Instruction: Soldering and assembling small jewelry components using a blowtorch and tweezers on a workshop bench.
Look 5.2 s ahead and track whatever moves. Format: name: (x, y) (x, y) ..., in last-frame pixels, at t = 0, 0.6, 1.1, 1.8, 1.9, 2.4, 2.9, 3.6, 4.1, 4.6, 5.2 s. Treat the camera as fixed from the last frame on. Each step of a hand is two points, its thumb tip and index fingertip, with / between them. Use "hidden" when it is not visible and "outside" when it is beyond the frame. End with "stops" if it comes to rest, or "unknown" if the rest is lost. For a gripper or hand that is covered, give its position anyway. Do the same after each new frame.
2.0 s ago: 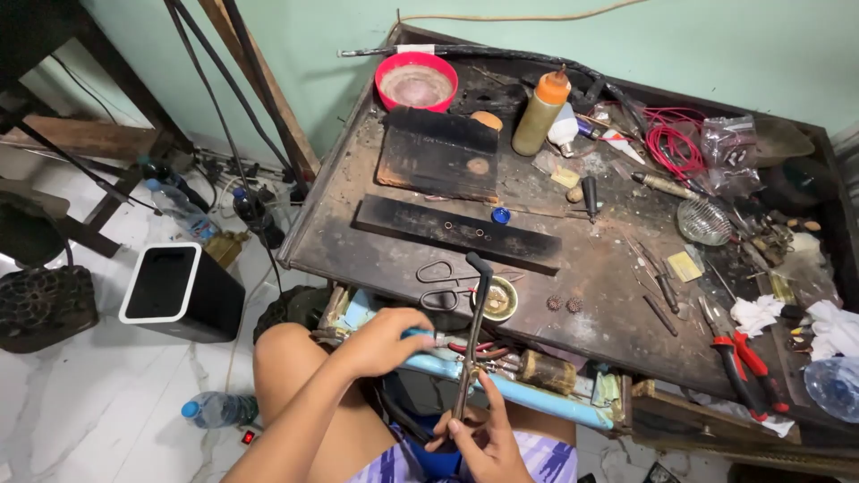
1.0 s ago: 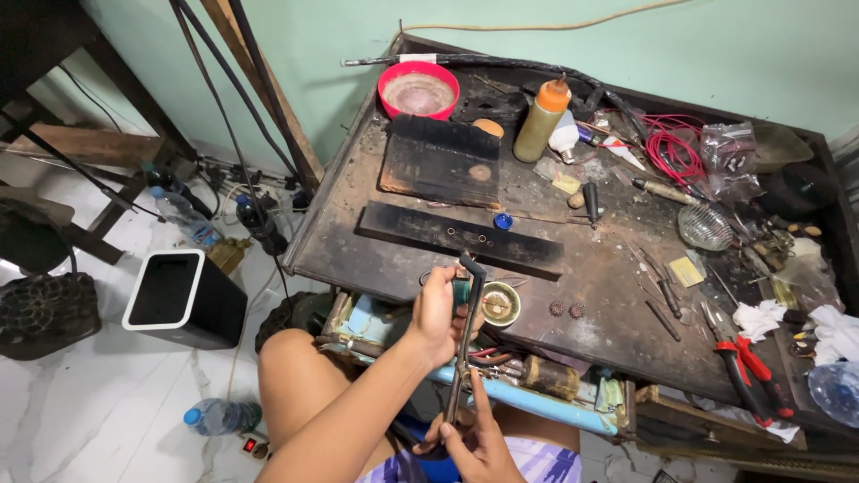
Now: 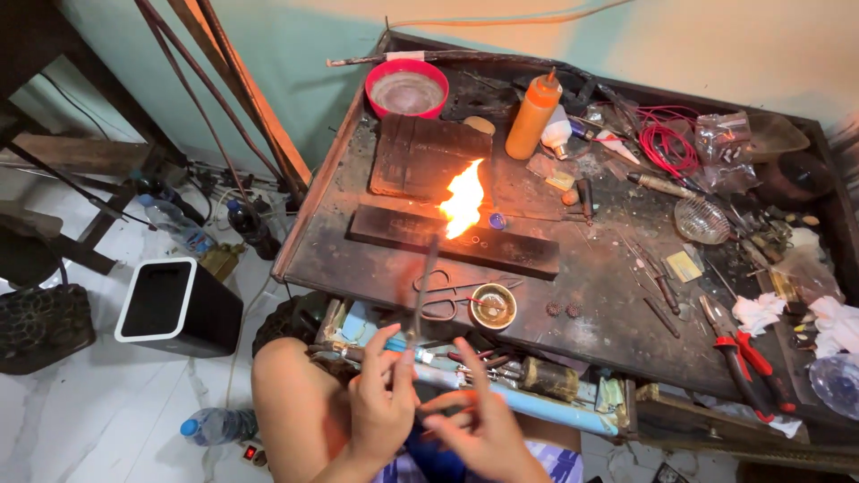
left hand: (408, 356)/(399, 329) (407, 359)/(405, 331) (408, 357)/(406, 334) (413, 356)/(413, 332) stops
right hand: (428, 423)/(462, 344) (573, 367)/(564, 366) (568, 363)/(559, 372) (572, 360)/(560, 360) stops

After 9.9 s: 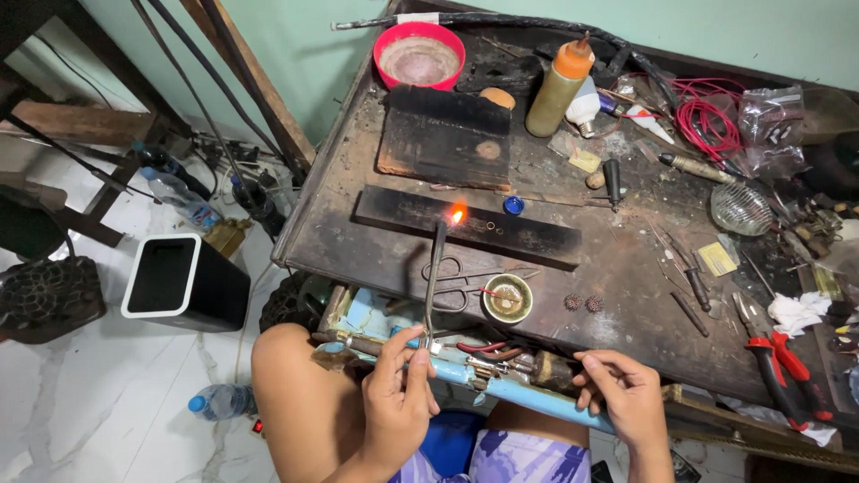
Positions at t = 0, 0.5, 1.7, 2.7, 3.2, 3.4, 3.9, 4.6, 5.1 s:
metal blowtorch with hose: (428, 315) (427, 316) (426, 313) (427, 312) (439, 312) (444, 315) stops
left hand: (421, 357)/(422, 331) (421, 357)/(421, 331) (419, 353)/(421, 326) (421, 352)/(421, 325) (430, 352)/(431, 329) (436, 354)/(436, 328) stops

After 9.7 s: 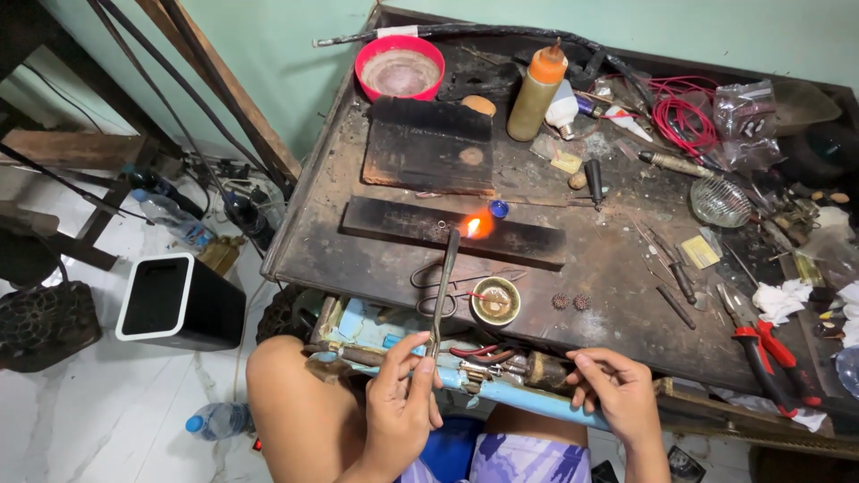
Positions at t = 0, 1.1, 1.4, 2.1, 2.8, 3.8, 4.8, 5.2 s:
metal blowtorch with hose: (436, 322) (436, 322) (436, 323) (436, 323) (436, 321) (438, 320) (437, 312) (278, 260)
left hand: (427, 363)/(429, 336) (428, 363)/(428, 336) (428, 363)/(430, 336) (427, 364)/(429, 337) (429, 361)/(430, 332) (430, 357)/(433, 331) (428, 347)/(431, 322) (284, 301)/(273, 281)
right hand: (579, 358)/(567, 358) (579, 359)/(567, 358) (579, 359)/(565, 359) (577, 359)/(566, 359) (578, 359)/(566, 359) (578, 360)/(566, 359) (577, 359)/(566, 359) (629, 360)/(613, 356)

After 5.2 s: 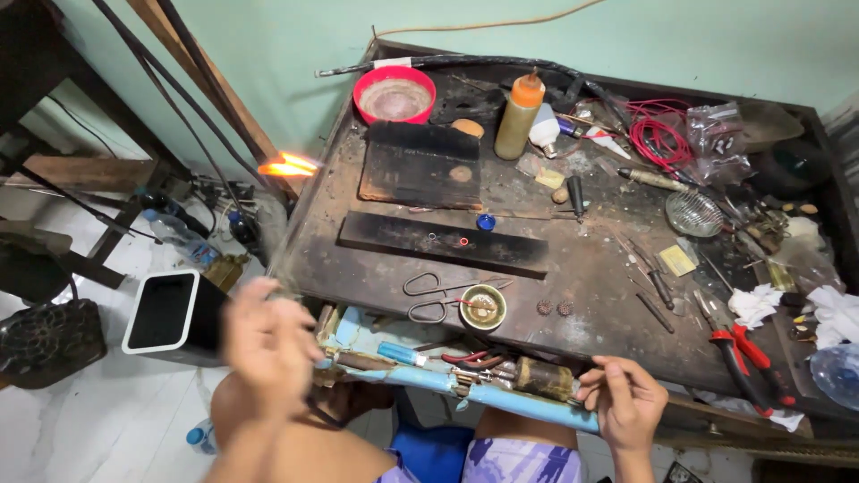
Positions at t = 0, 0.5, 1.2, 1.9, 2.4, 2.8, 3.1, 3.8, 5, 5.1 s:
metal blowtorch with hose: (278, 268) (149, 144) (246, 217) hidden hidden hidden hidden hidden hidden hidden
blue-lined workbench drawer: (456, 361) (456, 361) (465, 360) (468, 400) (460, 406) (453, 389) stops
metal tweezers: hidden hidden hidden hidden hidden hidden (518, 415) (424, 263) (437, 257) (438, 257)
small green flux bowl with brush: (482, 307) (482, 307) (482, 307) (482, 307) (482, 307) (482, 307) (482, 307) (483, 309) (603, 253) (603, 253)
left hand: (282, 306)/(273, 287) (151, 162)/(132, 141) (279, 223)/(283, 222) (428, 351)/(445, 339) (498, 409)/(490, 396) (475, 408)/(488, 402) (507, 417)/(507, 407) (416, 275)/(417, 268) (434, 264)/(433, 261) (434, 264)/(435, 263)
right hand: (609, 363)/(595, 359) (587, 366)/(574, 365) (519, 391)/(522, 378) (477, 482)/(480, 465) outside/(459, 466) (524, 353)/(523, 365) (559, 331)/(550, 340) (471, 328)/(491, 282) (600, 273)/(634, 254) (596, 281)/(620, 267)

